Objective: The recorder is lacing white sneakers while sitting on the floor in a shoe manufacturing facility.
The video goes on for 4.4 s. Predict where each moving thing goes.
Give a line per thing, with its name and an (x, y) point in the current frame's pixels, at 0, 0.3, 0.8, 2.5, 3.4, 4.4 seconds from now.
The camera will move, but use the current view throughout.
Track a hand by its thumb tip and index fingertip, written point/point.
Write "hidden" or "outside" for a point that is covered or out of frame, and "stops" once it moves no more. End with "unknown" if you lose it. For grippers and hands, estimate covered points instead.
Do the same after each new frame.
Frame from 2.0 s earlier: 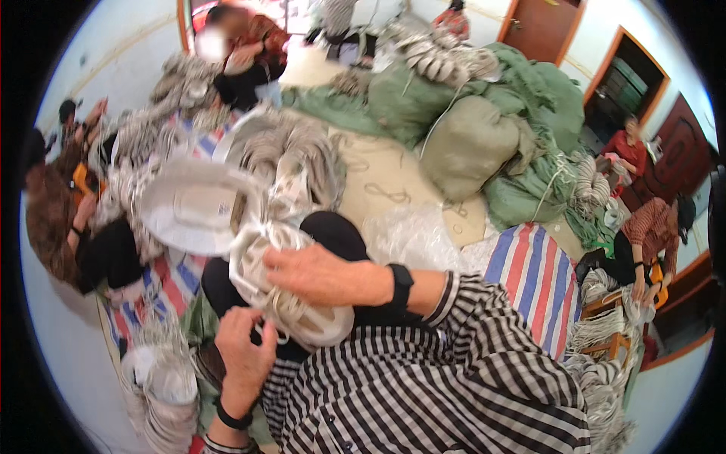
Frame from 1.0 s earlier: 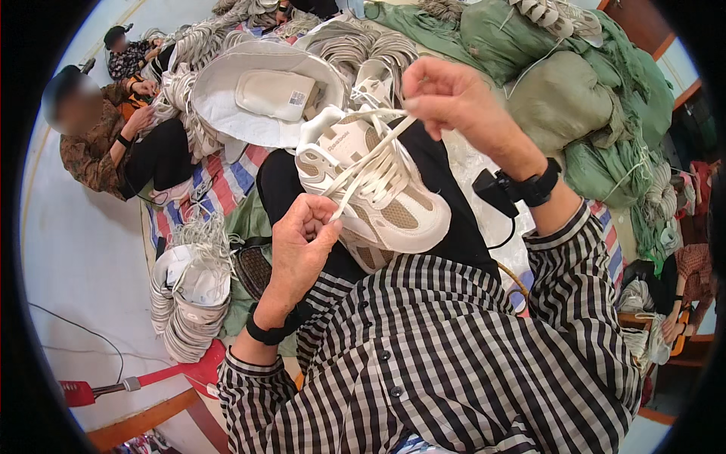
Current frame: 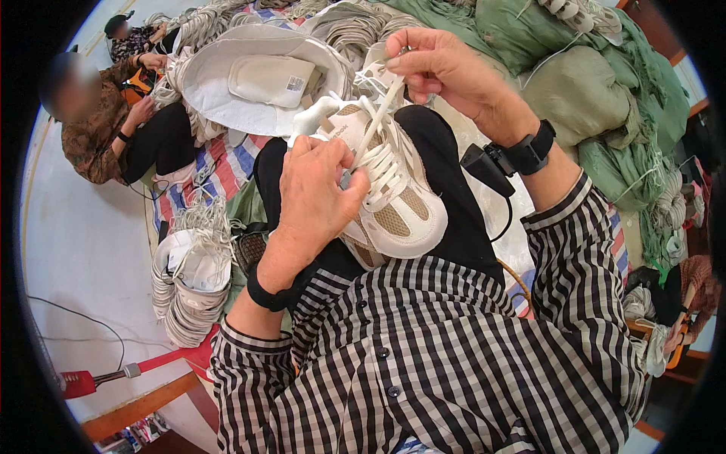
white and tan sneaker upper: (374, 179) (370, 181) (372, 177) (358, 196) stops
white flat shoelace: (377, 157) (372, 159) (375, 159) (360, 201) (362, 192) (357, 184)
left hand: (358, 176)/(345, 169) (340, 173)/(337, 169) (338, 184)/(334, 183) (326, 134)/(325, 132) (304, 206)/(303, 201) (244, 217)/(249, 205)
right hand: (389, 67)/(389, 62) (440, 25)/(443, 22) outside/(508, 2) (382, 117)/(374, 126) (394, 187)/(394, 174) (401, 146)/(408, 141)

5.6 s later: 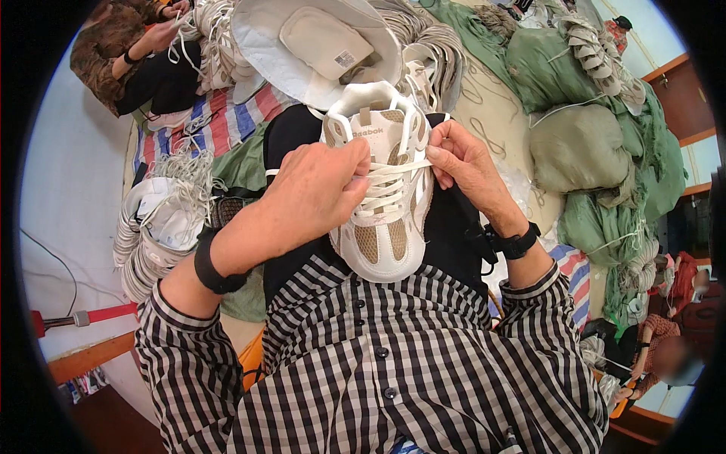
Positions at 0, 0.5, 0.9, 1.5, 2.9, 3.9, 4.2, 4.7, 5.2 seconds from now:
white flat shoelace: (381, 177) (372, 176) (377, 175) (375, 175) (368, 171) (390, 152) (396, 148) (399, 160) (383, 181)
left hand: (362, 178)/(353, 171) (340, 179)/(336, 177) (355, 192)/(351, 182) (344, 187)/(335, 183) (214, 152)/(219, 144) (334, 112)/(337, 103) (371, 122)/(364, 113) (383, 128)/(377, 117) (388, 123)/(380, 129)
right hand: (428, 147)/(431, 150) (424, 148)/(428, 148) (426, 149)/(429, 148) (425, 150)/(426, 147) (472, 131)/(468, 127) unknown

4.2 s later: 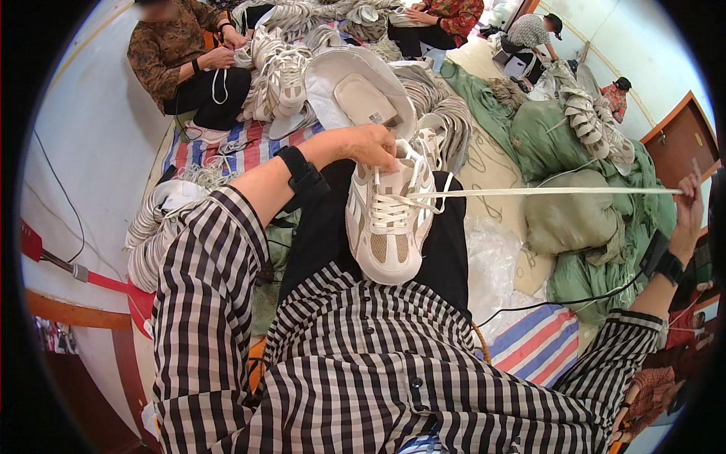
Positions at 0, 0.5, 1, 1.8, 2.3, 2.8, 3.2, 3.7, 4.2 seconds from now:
white flat shoelace: (405, 201) (407, 211) (395, 210) (396, 214) (398, 216) (395, 215) (392, 216) (389, 213) (414, 212)
left hand: (392, 170)/(386, 163) (399, 175)/(396, 167) (404, 171)/(397, 176) (403, 168)/(395, 173) (405, 167)/(399, 173) (404, 167)/(400, 174) (406, 169)/(400, 174) (400, 165)/(398, 167) (400, 202)/(380, 206)
right hand: (696, 173)/(691, 162) (637, 198)/(631, 190) (417, 195)/(419, 192) (416, 201)/(413, 197) (421, 202)/(419, 198) (406, 201)/(407, 191) (399, 208)/(396, 199) (336, 311)/(327, 302) (443, 201)/(448, 199)

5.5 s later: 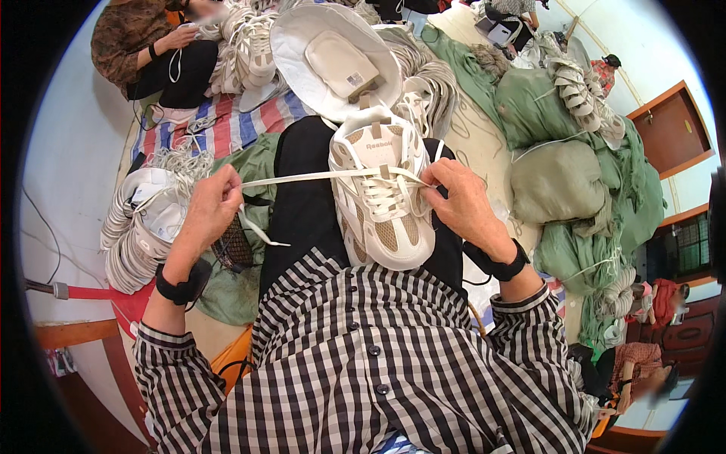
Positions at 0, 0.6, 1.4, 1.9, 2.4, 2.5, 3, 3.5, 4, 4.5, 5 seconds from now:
white flat shoelace: (381, 179) (383, 178) (381, 183) (382, 184) (390, 188) (392, 187) (407, 196) (383, 211) (358, 203) (375, 185) (385, 186)
left hand: (236, 190)/(236, 189) (233, 206)/(232, 208) (161, 228)/(157, 222) (277, 202)/(284, 188) (364, 172)/(380, 157) (367, 170)/(385, 157) (388, 193)/(395, 185) (294, 342)/(306, 333) (234, 227)/(250, 203) (389, 228)/(404, 213) (376, 204)/(375, 209)
right hand: (428, 187)/(430, 179) (470, 143)/(465, 132) (428, 159)/(423, 150) (416, 202)/(419, 193) (416, 209)/(416, 196) (417, 201)/(423, 186) (435, 194)/(432, 191) (666, 302)/(661, 306) (460, 272)/(423, 225) (408, 224)/(392, 220) (428, 151)/(421, 143)

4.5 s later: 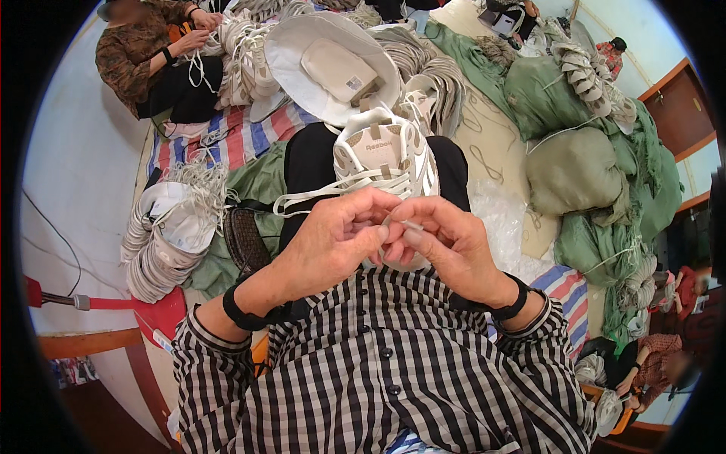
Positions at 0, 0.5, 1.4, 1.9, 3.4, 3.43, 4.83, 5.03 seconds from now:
white flat shoelace: (374, 187) (387, 188) (384, 194) (384, 195) (392, 194) (391, 194) (395, 186) (397, 180)
left hand: (389, 229)/(406, 214) (379, 206)/(379, 211) (358, 173)/(354, 172) (356, 181)/(349, 177) (372, 179)/(366, 177) (373, 177)/(368, 175) (370, 179)/(375, 175) (355, 182)/(363, 180)
right hand: (409, 225)/(394, 222) (428, 149)/(421, 141) (372, 147)/(377, 128) (369, 149)/(374, 132) (389, 154)/(392, 136) (392, 157)/(394, 140) (438, 171)/(429, 156) (540, 155)/(539, 149)

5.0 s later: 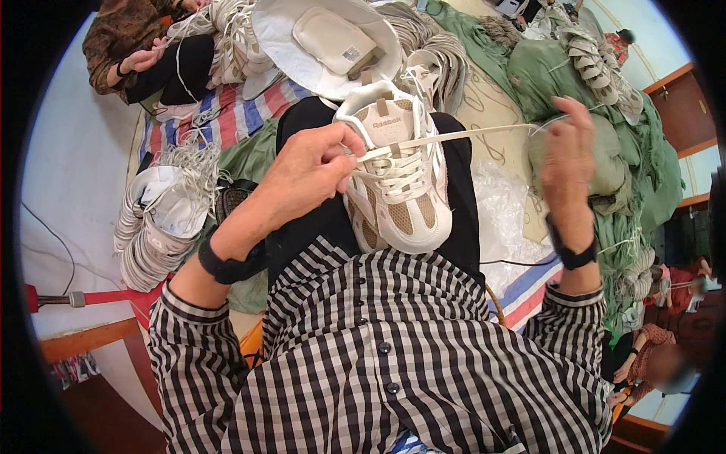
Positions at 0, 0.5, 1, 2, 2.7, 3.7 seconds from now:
white flat shoelace: (399, 159) (411, 161) (407, 160) (396, 155) (391, 154) (382, 155)
left hand: (354, 161)/(362, 158) (394, 154)/(403, 155) (388, 157)/(394, 156) (286, 156)/(297, 139) (184, 209)/(185, 201) (141, 265)/(141, 263)
right hand: (552, 140)/(552, 133) (532, 164)/(534, 152) (458, 152)/(458, 146) (526, 144)/(523, 146) (557, 162)/(556, 161) (571, 208)/(568, 203)

